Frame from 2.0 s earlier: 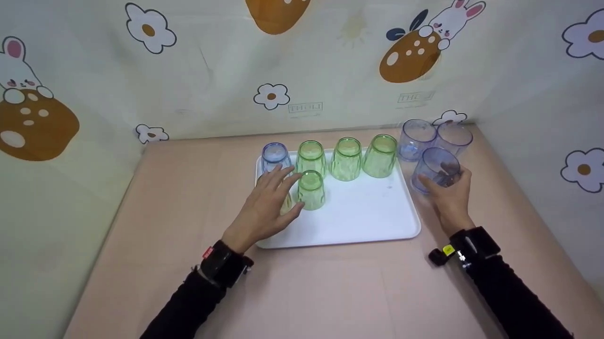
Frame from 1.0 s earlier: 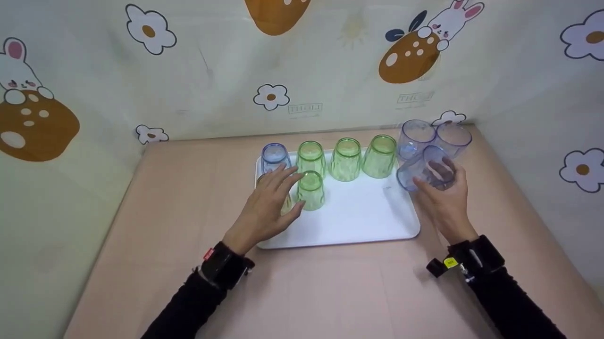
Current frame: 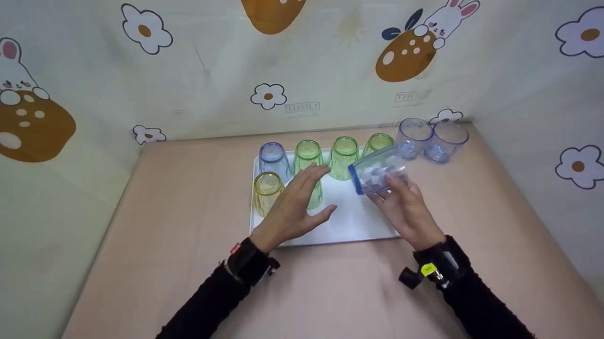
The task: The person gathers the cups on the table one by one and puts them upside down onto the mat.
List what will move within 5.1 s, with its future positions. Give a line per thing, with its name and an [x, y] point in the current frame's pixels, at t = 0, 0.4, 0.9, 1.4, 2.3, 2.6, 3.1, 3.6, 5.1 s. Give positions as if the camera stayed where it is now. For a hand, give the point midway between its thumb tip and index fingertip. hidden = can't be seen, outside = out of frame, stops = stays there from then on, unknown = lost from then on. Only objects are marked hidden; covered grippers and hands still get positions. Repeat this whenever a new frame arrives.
blue translucent cup: [377, 170] [360, 174] [340, 183] [341, 181] [350, 179] [349, 178] [349, 182] [346, 182] [344, 186]
left hand: [329, 190] [339, 185] [337, 184] [341, 186] [355, 177] [355, 175] [353, 181] [352, 181] [290, 170]
right hand: [381, 169] [369, 166] [349, 175] [350, 176] [413, 163] [417, 164] [425, 165] [432, 166] [451, 152]

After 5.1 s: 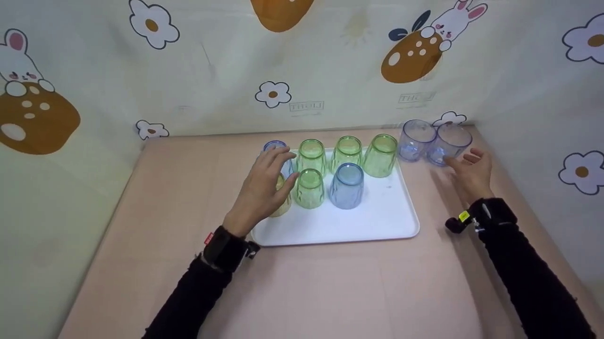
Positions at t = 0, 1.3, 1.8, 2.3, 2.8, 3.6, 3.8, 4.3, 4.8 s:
blue translucent cup: [448, 145] [451, 146] [466, 143] [478, 132] [453, 130] [394, 145] [375, 152] [348, 164] [347, 171]
left hand: [293, 169] [297, 171] [298, 173] [297, 173] [301, 170] [318, 170] [324, 168] [339, 170] [347, 175]
right hand: [454, 155] [453, 143] [467, 143] [486, 136] [459, 133] [399, 146] [384, 151] [364, 159] [360, 162]

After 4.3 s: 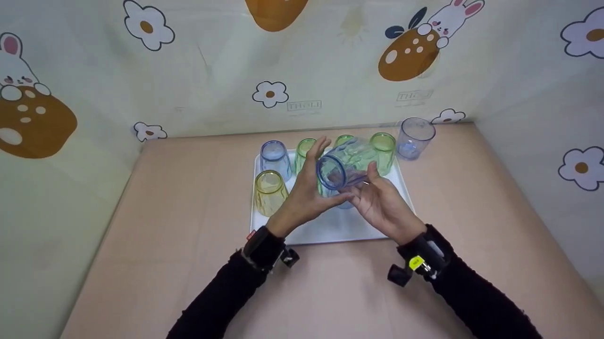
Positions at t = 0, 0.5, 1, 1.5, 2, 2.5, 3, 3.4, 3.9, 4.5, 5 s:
blue translucent cup: [345, 164] [344, 171] [346, 171] [346, 165] [364, 169] [391, 173] [398, 176] [395, 180] [392, 179] [391, 179] [386, 182]
left hand: [336, 169] [344, 175] [345, 176] [344, 169] [362, 173] [392, 173] [398, 175] [394, 179] [393, 178] [397, 183] [386, 194]
right hand: [362, 158] [358, 162] [359, 164] [405, 152] [442, 151] [441, 157] [442, 159] [439, 161] [438, 162] [434, 162] [429, 165]

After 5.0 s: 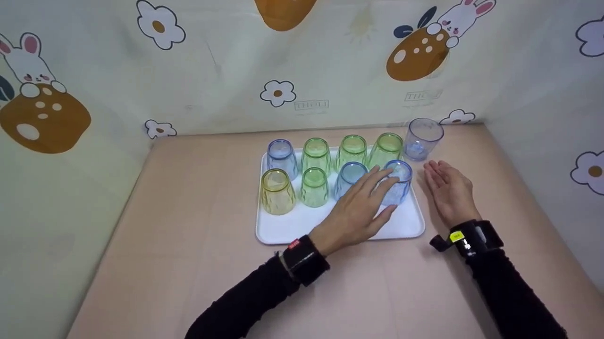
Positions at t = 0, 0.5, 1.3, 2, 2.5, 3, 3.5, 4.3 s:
blue translucent cup: [423, 139] [423, 139] [423, 139] [425, 139] [430, 141] [436, 134] [436, 124] [411, 122]
left hand: [391, 194] [320, 161] [283, 165] [284, 167] [281, 168] [283, 169] [286, 169] [306, 167]
right hand: [436, 166] [432, 161] [426, 144] [422, 140] [428, 140] [435, 134] [435, 126] [418, 122]

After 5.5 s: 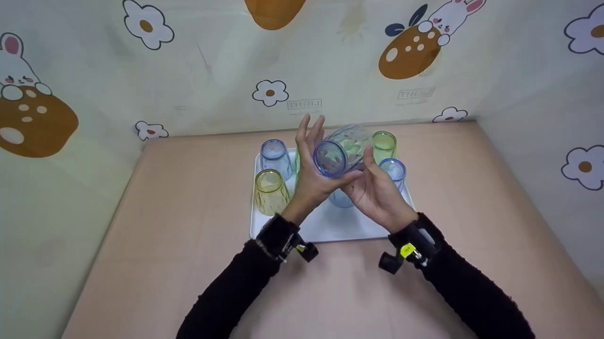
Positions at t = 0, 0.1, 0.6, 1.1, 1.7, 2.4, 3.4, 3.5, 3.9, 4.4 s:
blue translucent cup: [342, 152] [340, 154] [338, 156] [333, 151] [329, 159] [326, 175] [330, 196] [330, 196] [334, 205] [337, 210]
left hand: [331, 145] [334, 147] [343, 162] [335, 155] [333, 162] [330, 177] [335, 199] [335, 200] [338, 206] [340, 212]
right hand: [358, 145] [355, 146] [350, 149] [361, 150] [412, 134] [433, 140] [425, 149] [424, 150] [423, 152] [425, 155]

